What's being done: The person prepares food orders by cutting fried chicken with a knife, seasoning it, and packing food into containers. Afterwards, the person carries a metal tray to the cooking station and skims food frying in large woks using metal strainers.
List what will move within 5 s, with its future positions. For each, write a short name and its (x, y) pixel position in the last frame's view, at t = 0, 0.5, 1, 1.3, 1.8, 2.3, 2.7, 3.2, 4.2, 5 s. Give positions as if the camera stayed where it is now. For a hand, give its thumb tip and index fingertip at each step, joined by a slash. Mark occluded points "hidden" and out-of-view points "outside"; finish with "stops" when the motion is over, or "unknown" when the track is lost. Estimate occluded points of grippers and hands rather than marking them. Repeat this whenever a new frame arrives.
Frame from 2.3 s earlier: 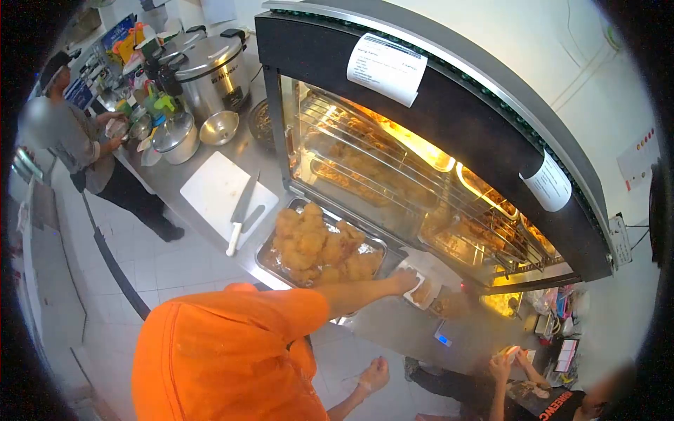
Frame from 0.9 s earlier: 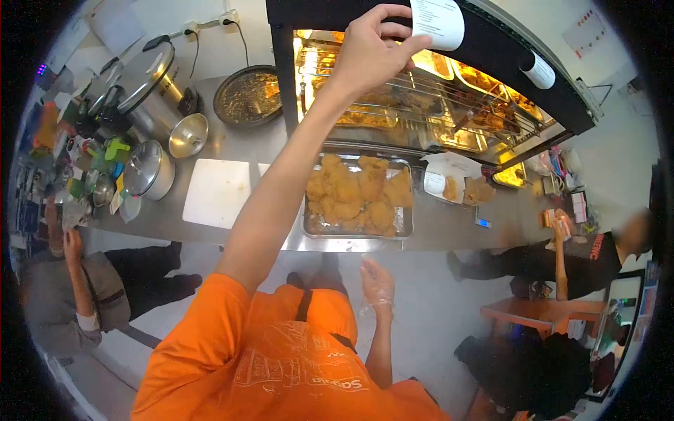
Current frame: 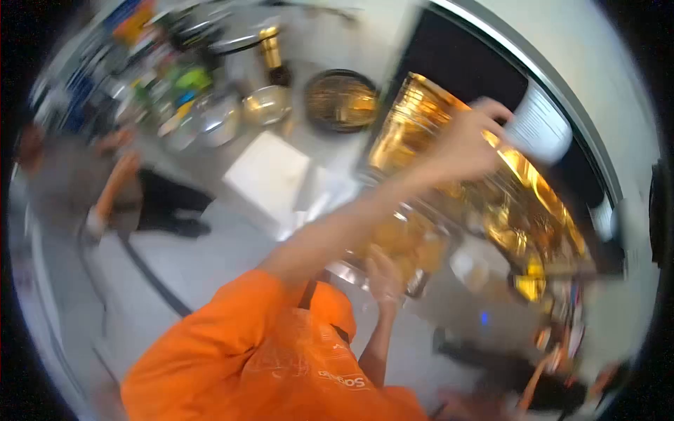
small brown paper box: hidden hidden (151, 71) (151, 71) (151, 71) (146, 66) (151, 73) (148, 65) (149, 66) (132, 90)
small brown paper box: hidden hidden hidden hidden hidden (142, 53) (153, 62) (147, 51) (150, 57) (130, 54)
left hand: (503, 144)/(503, 115) (284, 224)/(286, 222) (197, 147)/(198, 145) (174, 104)/(176, 103) (150, 75)/(147, 76) (153, 71)/(142, 75) (153, 73)/(145, 77) (159, 66)/(146, 74) (153, 66)/(147, 72) (137, 89)/(121, 94)
right hand: (373, 262)/(376, 253) (359, 238)/(360, 231) (278, 200)/(281, 197) (246, 190)/(250, 186) (211, 123)/(214, 119) (143, 57)/(144, 57) (152, 69)/(154, 70) (146, 58)/(148, 57) (152, 64)/(154, 64) (132, 44)/(136, 43)

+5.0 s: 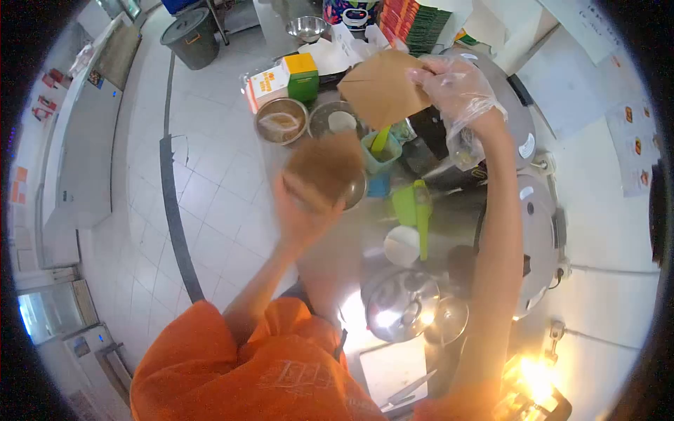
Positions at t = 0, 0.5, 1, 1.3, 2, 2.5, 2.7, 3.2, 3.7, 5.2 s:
small brown paper box: (322, 171) (355, 262) stops
small brown paper box: (383, 88) (368, 37) hidden hidden hidden hidden hidden hidden hidden hidden
orange and white takeaway box: (326, 56) (326, 56) (326, 56) (331, 54) (334, 49) (323, 6) (270, 96) (207, 309) (248, 398) outside
left hand: (341, 198)/(295, 166) (321, 255)/(323, 229) (303, 41)/(297, 43) (303, 51)/(302, 49) (306, 40)/(309, 42) outside (269, 44)/(286, 57) (238, 320)/(239, 319) (296, 412)/(294, 405) (400, 410)/(399, 398)
right hand: (413, 74)/(416, 73) (391, 65)/(385, 54) (357, 82)/(352, 70) (347, 63)/(350, 49) (300, 144)/(315, 135) (274, 174)/(289, 167) (254, 200)/(271, 197) (249, 354)/(254, 345) outside outside

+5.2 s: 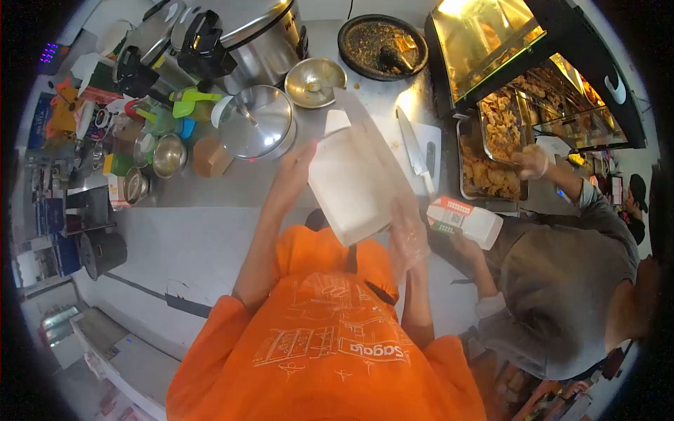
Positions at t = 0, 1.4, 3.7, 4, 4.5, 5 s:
orange and white takeaway box: (356, 181) (317, 174) (341, 142) (341, 142) (341, 142) (334, 141)
steel rice cooker lid: (244, 16) (244, 16) outside outside (233, 10) (246, 5)
white wrapped rice portion: hidden hidden (196, 28) (217, 22) (332, 149) (331, 152)
left hand: (316, 145)/(322, 145) (251, 166)/(264, 157) unknown
right hand: (388, 204)/(393, 185) (372, 186)/(368, 183) (198, 34)/(202, 28) (209, 46)/(245, 14) (324, 153)/(342, 141) (331, 167)/(339, 143)

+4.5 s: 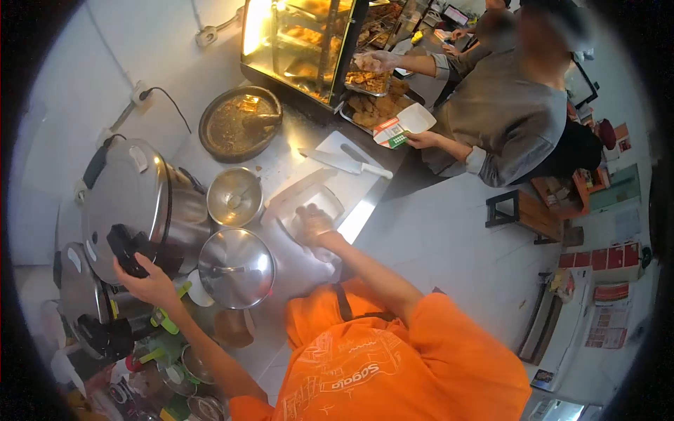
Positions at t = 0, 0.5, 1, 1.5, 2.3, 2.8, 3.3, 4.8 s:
white-handled kitchen knife: (343, 163) (343, 163) (343, 163) (343, 163) (343, 163) (343, 163) (343, 163) (332, 155)
orange and white takeaway box: (305, 214) (299, 217) (308, 209) (300, 263) (293, 265) stops
steel rice cooker lid: (126, 208) (138, 192) stops
white wrapped rice portion: (305, 223) (299, 232) (297, 256) (295, 281) stops
golden fried chicken cutlet: hidden hidden hidden hidden hidden hidden (384, 105) (332, 186)
left hand: (137, 252)/(116, 255) (291, 237)/(274, 241) (301, 229)/(295, 234) (294, 285)/(291, 289) (320, 217)/(303, 221) (304, 208)/(284, 224) (318, 213)/(297, 223) (322, 258)/(320, 262)
right hand: (303, 231)/(301, 211) (316, 233)/(300, 215) (315, 227)/(306, 219) (368, 194)/(363, 191) (352, 191)/(347, 186) (397, 118)/(395, 109) (384, 102)/(388, 96) (355, 164)/(343, 160)

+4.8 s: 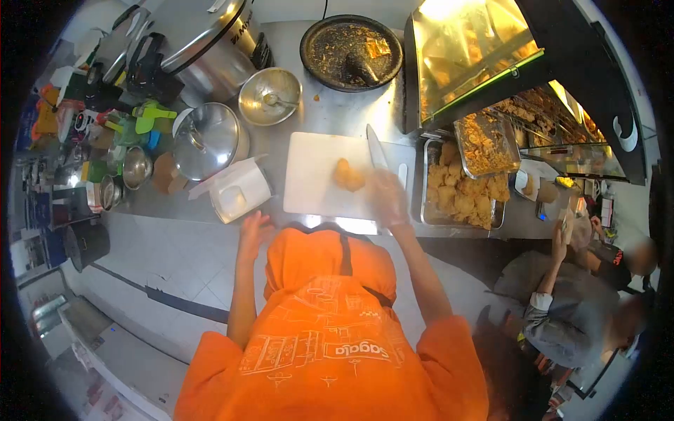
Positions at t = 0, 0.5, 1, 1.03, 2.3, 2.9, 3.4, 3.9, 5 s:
white-handled kitchen knife: (379, 161) (367, 169) (336, 192) (337, 191) (343, 198) (344, 197) (353, 193) (356, 190) (358, 186)
left hand: (259, 213)/(261, 212) (293, 203)/(291, 198) (328, 148)/(326, 145) (333, 144)/(331, 142) (359, 134)/(357, 146) (366, 133)/(364, 146) (372, 126)/(371, 142) (373, 121)/(371, 138) (391, 135)/(384, 143)
right hand: (377, 191)/(372, 175) (370, 197)/(373, 190) (336, 229)/(340, 225) (334, 228)/(338, 226) (343, 231)/(348, 229) (342, 230)/(344, 226) (350, 232)/(357, 222) (357, 217)/(361, 217) (356, 212)/(364, 210)

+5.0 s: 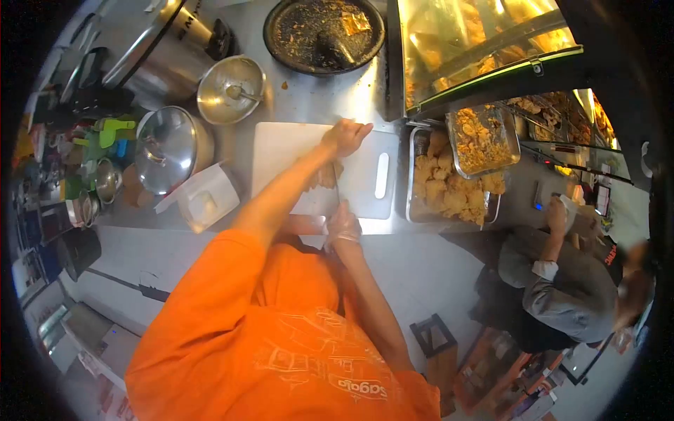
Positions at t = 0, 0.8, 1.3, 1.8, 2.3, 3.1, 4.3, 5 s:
white-handled kitchen knife: (336, 181) (366, 179) (366, 179) (366, 179) (366, 179) (366, 179) (364, 174) (320, 192)
golden fried chicken cutlet: (323, 176) (310, 169) (275, 191) (227, 195) stops
brown fried chicken cutlet: hidden hidden hidden hidden hidden (501, 184) (298, 197) (298, 197)
left hand: (369, 126)/(363, 135) (199, 259)/(205, 256) (202, 215)/(182, 196) (178, 228)/(173, 216) (179, 230)/(173, 223) (212, 263)/(200, 254) (294, 213)/(288, 207) (288, 157)/(285, 146)
right hand: (334, 212)/(343, 209) (294, 179)/(333, 158) (255, 180)/(254, 183) (240, 226)/(237, 207) (419, 215)/(421, 210) (480, 172)/(489, 169) (376, 206)/(379, 197) (329, 244)/(335, 234)

